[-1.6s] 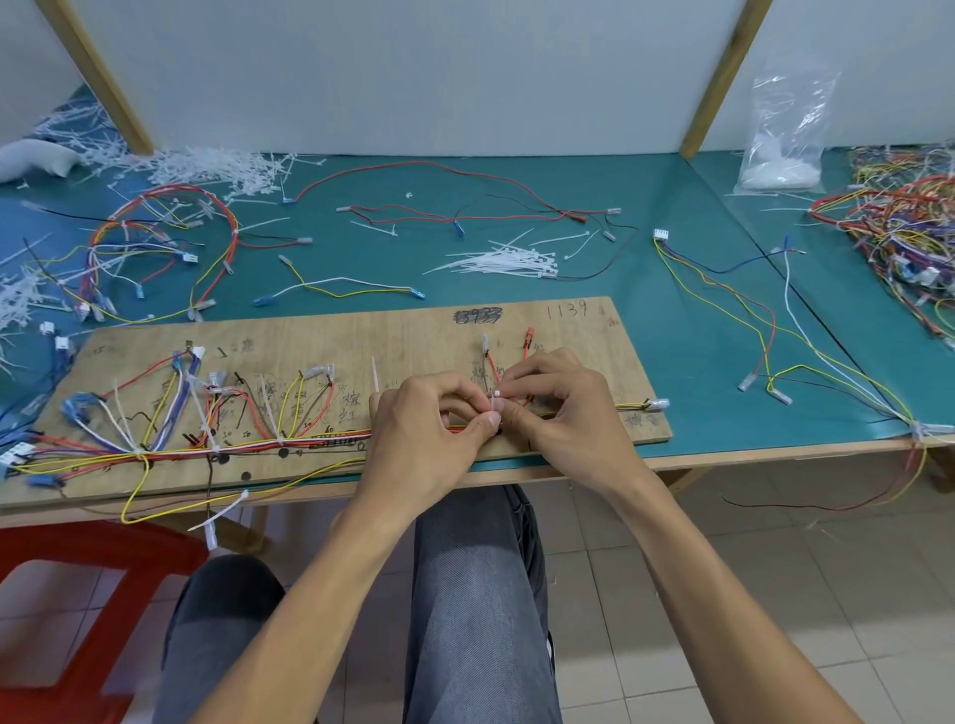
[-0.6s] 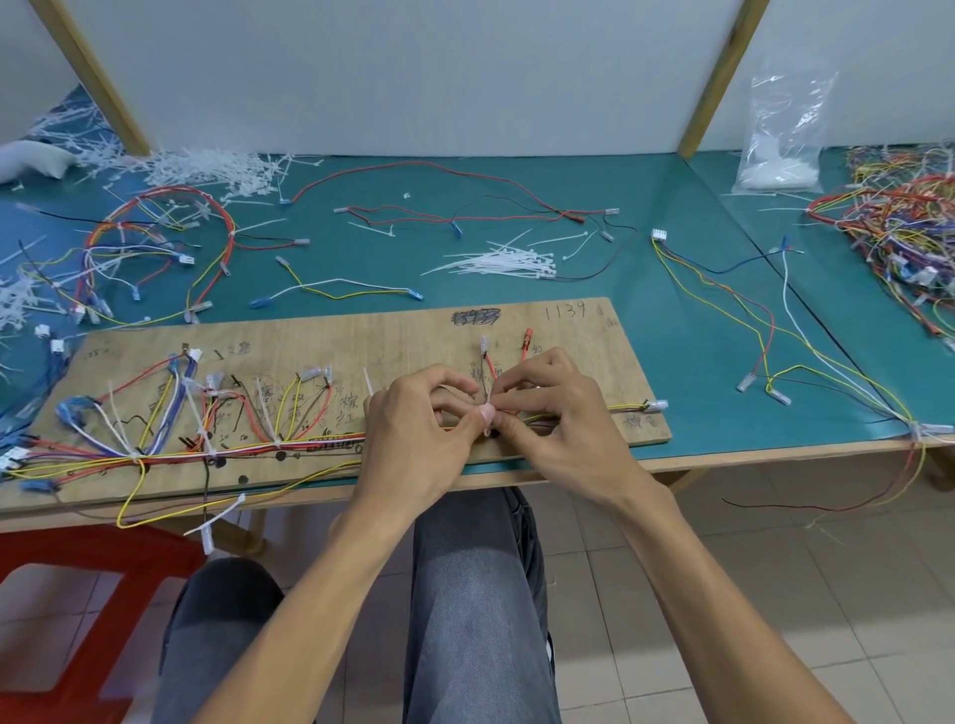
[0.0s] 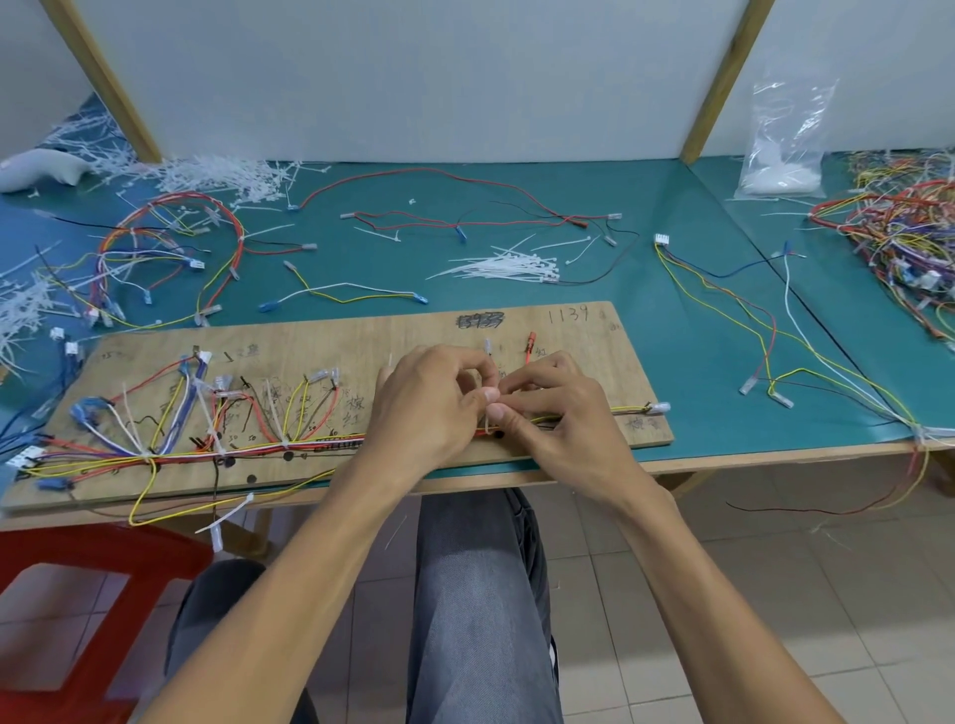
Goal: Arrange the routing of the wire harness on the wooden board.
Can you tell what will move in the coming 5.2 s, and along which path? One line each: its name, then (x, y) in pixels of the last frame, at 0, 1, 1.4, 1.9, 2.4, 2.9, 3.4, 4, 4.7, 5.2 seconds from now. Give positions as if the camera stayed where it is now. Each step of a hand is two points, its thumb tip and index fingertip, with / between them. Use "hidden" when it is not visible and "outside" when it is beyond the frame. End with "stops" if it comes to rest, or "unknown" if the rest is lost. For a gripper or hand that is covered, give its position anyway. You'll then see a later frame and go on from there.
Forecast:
multicolored wire harness: (286, 446) (292, 445) (290, 445) (243, 456) (239, 456) (245, 453) (253, 453) (260, 451) (256, 451) (263, 454)
white cable tie: (489, 403) (509, 389) (497, 389) (443, 419) stops
left hand: (495, 384)/(490, 390) (479, 369)/(496, 368) (476, 377)/(495, 372) (411, 410)/(411, 388) (413, 428)/(408, 404) (414, 426)/(406, 411) (411, 425)/(409, 413) (414, 425)/(408, 414) (411, 425)/(407, 415) (406, 417)/(408, 414)
right hand: (490, 405)/(485, 400) (493, 419)/(490, 415) (493, 424)/(491, 420) (517, 398)/(510, 388) (491, 432)/(500, 418) (513, 417)/(497, 405) (518, 420)/(506, 414) (533, 335)/(534, 338) (473, 329)/(507, 350) (537, 396)/(539, 398)

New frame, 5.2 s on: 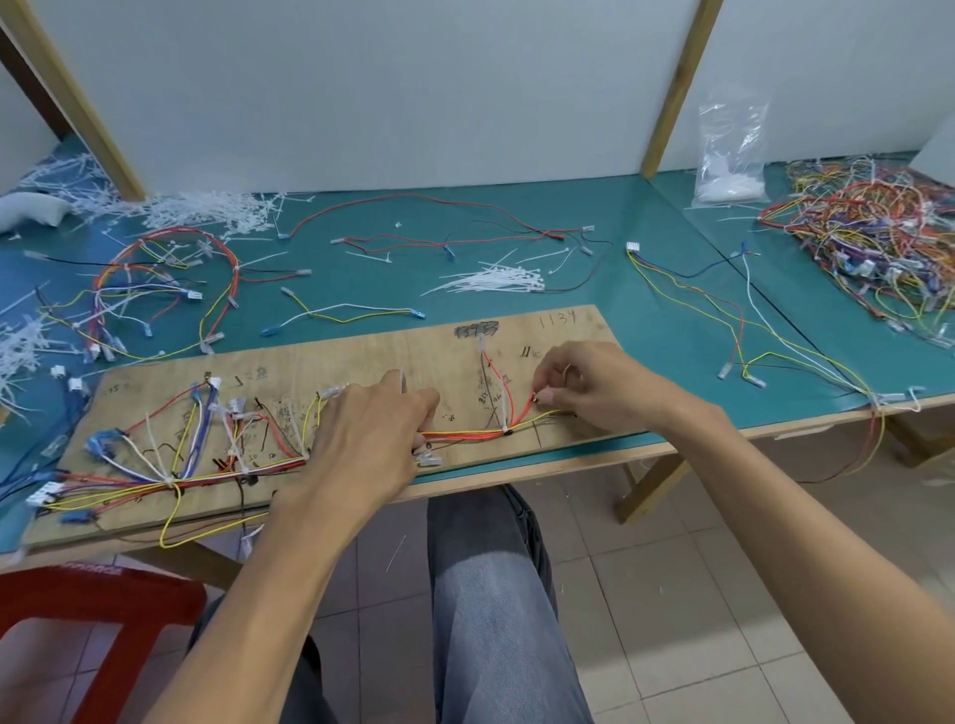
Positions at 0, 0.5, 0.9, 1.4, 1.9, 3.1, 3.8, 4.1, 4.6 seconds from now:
multicolored wire harness: (286, 469) (290, 467) (281, 464) (265, 471) (293, 458) (338, 436) (470, 426) (452, 438) (445, 433)
wooden board: (355, 422) (355, 422) (355, 422) (355, 422) (355, 422) (364, 415) (490, 405) (495, 400) (485, 399)
left hand: (420, 423)/(422, 419) (416, 426)/(416, 419) (425, 414)/(417, 413) (380, 420)/(406, 404) (422, 432)/(428, 421) (341, 458)/(342, 394) (463, 437)/(461, 428) (436, 451)/(425, 415) (412, 444)/(410, 420)
right hand: (539, 394)/(541, 395) (550, 358)/(548, 362) (627, 378)/(626, 383) (546, 380)/(557, 373) (495, 434)/(528, 378) (406, 434)/(412, 435) (554, 418)/(545, 423) (540, 410)/(539, 404) (469, 433)/(465, 385)

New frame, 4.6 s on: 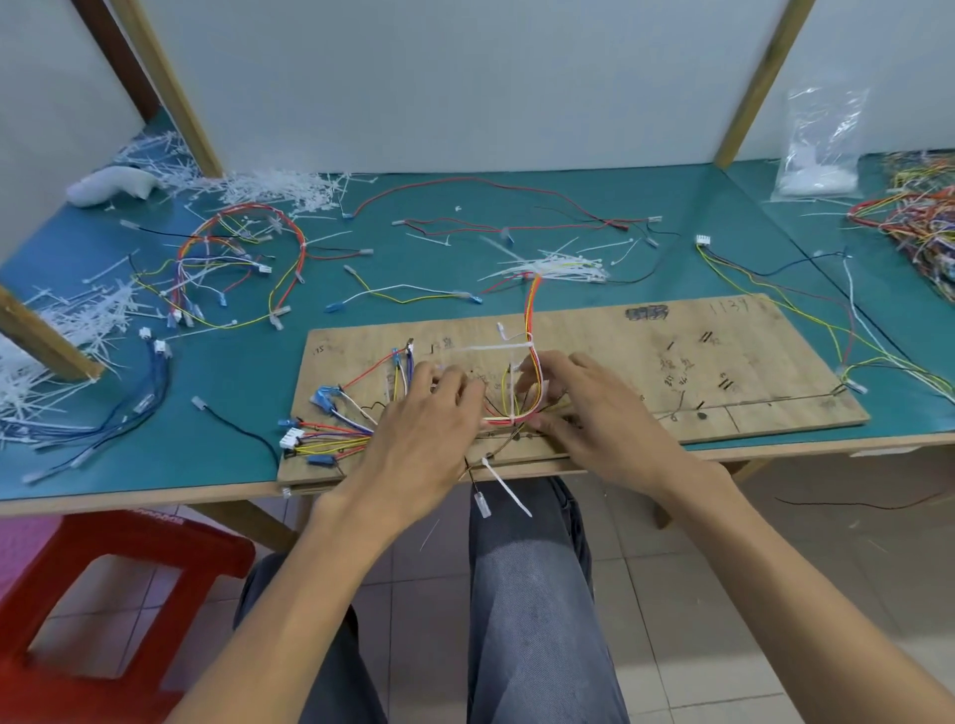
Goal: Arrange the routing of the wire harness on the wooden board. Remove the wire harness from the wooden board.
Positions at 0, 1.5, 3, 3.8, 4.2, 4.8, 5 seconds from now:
multicolored wire harness: (500, 419) (461, 413) (378, 257) (353, 242) (300, 198) (215, 195) (265, 248)
left hand: (466, 427)/(466, 403) (407, 444)/(417, 387) (296, 308)/(308, 302) (416, 291)/(375, 224) (325, 239)/(299, 182) (193, 192)/(200, 164) (225, 232)/(231, 237)
right hand: (525, 421)/(523, 372) (516, 449)/(528, 368) (559, 154)/(552, 170) (401, 41)/(380, 61) (393, 118)/(364, 140) (437, 372)/(442, 363) (437, 369)/(443, 361)

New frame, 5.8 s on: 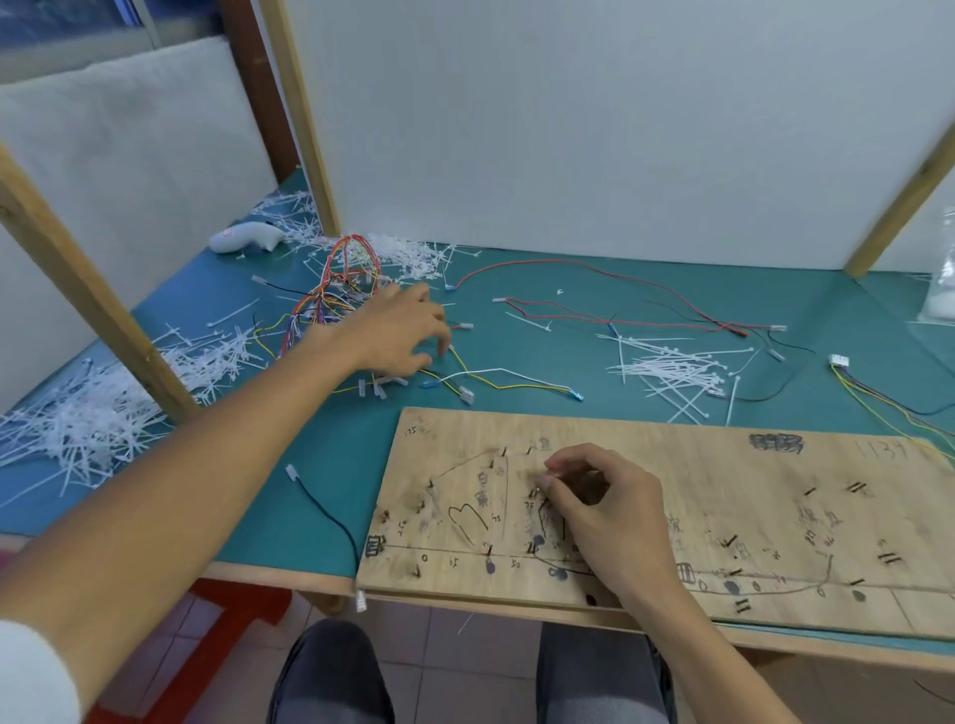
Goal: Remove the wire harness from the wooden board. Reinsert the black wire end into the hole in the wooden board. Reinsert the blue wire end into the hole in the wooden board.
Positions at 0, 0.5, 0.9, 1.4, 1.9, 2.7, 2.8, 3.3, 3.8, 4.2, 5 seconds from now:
black wire with white connectors: (337, 522) (337, 522) (337, 522) (330, 538) (382, 506) (540, 553) (539, 552) (537, 563) (542, 564) (541, 567) (543, 576)
blue wire with white connector: (221, 488) (221, 488) (221, 488) (221, 488) (221, 488) (221, 488) (221, 488) (221, 488) (221, 488) (247, 433) (395, 407)
left hand: (431, 361)/(443, 352) (393, 382)/(385, 378) (322, 499)/(312, 495) (336, 511)/(308, 493) (380, 475)/(387, 485) (552, 543)/(531, 516) (550, 538)/(527, 512) (548, 546)/(530, 521) (327, 427)/(321, 435) (245, 424)/(256, 428) (394, 404)/(387, 418)
right hand: (540, 478)/(548, 473) (540, 481)/(550, 472) (538, 482)/(551, 476) (537, 482)/(550, 476) (532, 467)/(535, 473) (537, 472)/(538, 446) (536, 473)/(536, 449) (531, 475)/(527, 456) (519, 493)/(529, 477) (527, 476)/(534, 475) (547, 457)/(540, 465)

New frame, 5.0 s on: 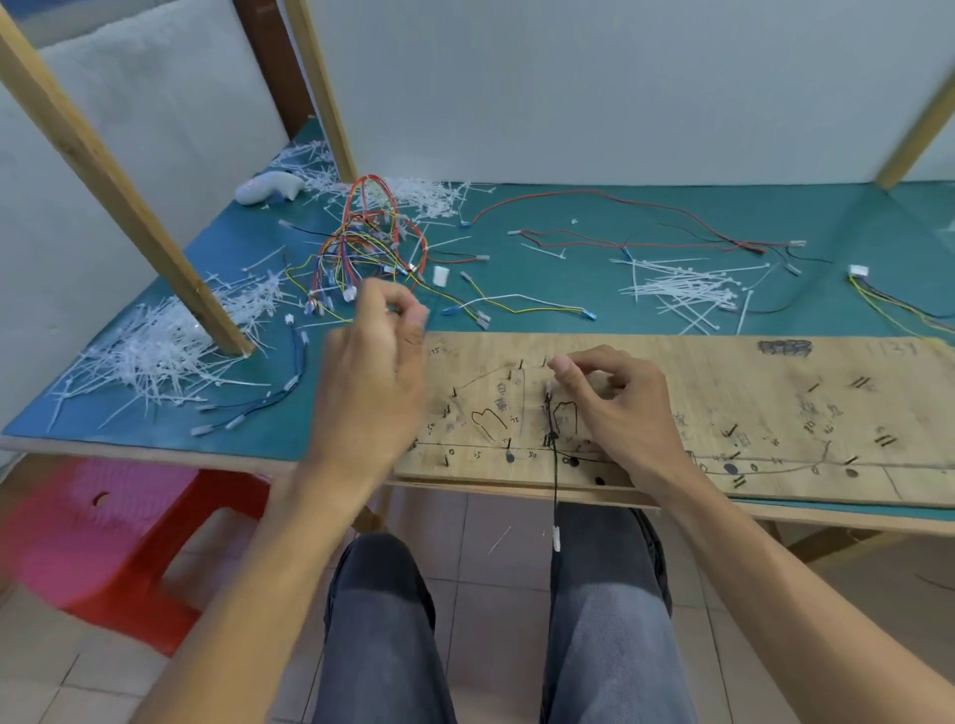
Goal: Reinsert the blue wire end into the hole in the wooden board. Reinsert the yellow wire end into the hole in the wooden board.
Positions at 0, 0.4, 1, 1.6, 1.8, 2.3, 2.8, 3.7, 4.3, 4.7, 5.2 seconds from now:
blue wire with white connector: (418, 299) (566, 393) (545, 414) (516, 408) (516, 415) (508, 446) (483, 436) (498, 444) stops
yellow and white wire with blue terminals: (521, 305) (521, 305) (521, 305) (521, 305) (521, 305) (521, 305) (521, 305) (521, 305) (527, 269) (534, 267) (508, 362)
left hand: (416, 301)/(411, 315) (544, 390)/(535, 390) (524, 423)/(523, 434) (503, 440)/(504, 448) (507, 447)/(506, 456) (491, 477)/(489, 474) (442, 389)/(442, 400) (443, 378)/(450, 382) (433, 348)/(440, 349) (522, 289)/(505, 283) (475, 385)/(494, 418)
right hand: (557, 357)/(552, 368) (568, 365)/(558, 384) (570, 357)/(558, 354) (519, 335)/(522, 338) (511, 344)/(513, 345) (502, 395)/(493, 386) (488, 442)/(493, 448) (545, 328)/(551, 341) (604, 257)/(599, 262) (547, 182)/(551, 207) (511, 294)/(510, 316)

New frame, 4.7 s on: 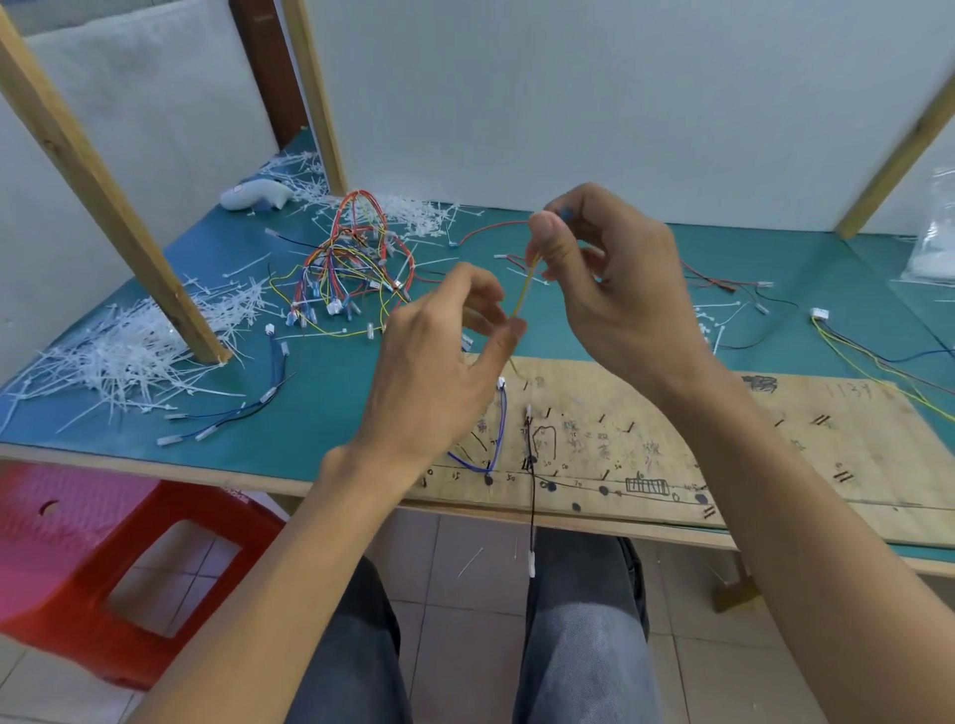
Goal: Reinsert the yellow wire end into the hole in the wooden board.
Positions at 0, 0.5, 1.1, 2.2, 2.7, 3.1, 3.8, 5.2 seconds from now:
yellow and white wire with blue terminals: (522, 296) (489, 387) (474, 427) (486, 467) (489, 468) (489, 467) (494, 450) (506, 448)
left hand: (510, 316)/(494, 309) (459, 407)/(476, 441) (483, 458)/(471, 454) (469, 482)/(475, 503) (461, 506)/(461, 502) (469, 504)/(458, 511) (416, 553)/(497, 461) (432, 525)/(520, 455)
right hand: (540, 216)/(542, 240) (498, 319)/(496, 341) (480, 373)/(486, 369) (484, 501)/(479, 497) (500, 495)/(493, 495) (502, 495)/(499, 496) (540, 463)/(536, 474) (513, 409)/(525, 404)

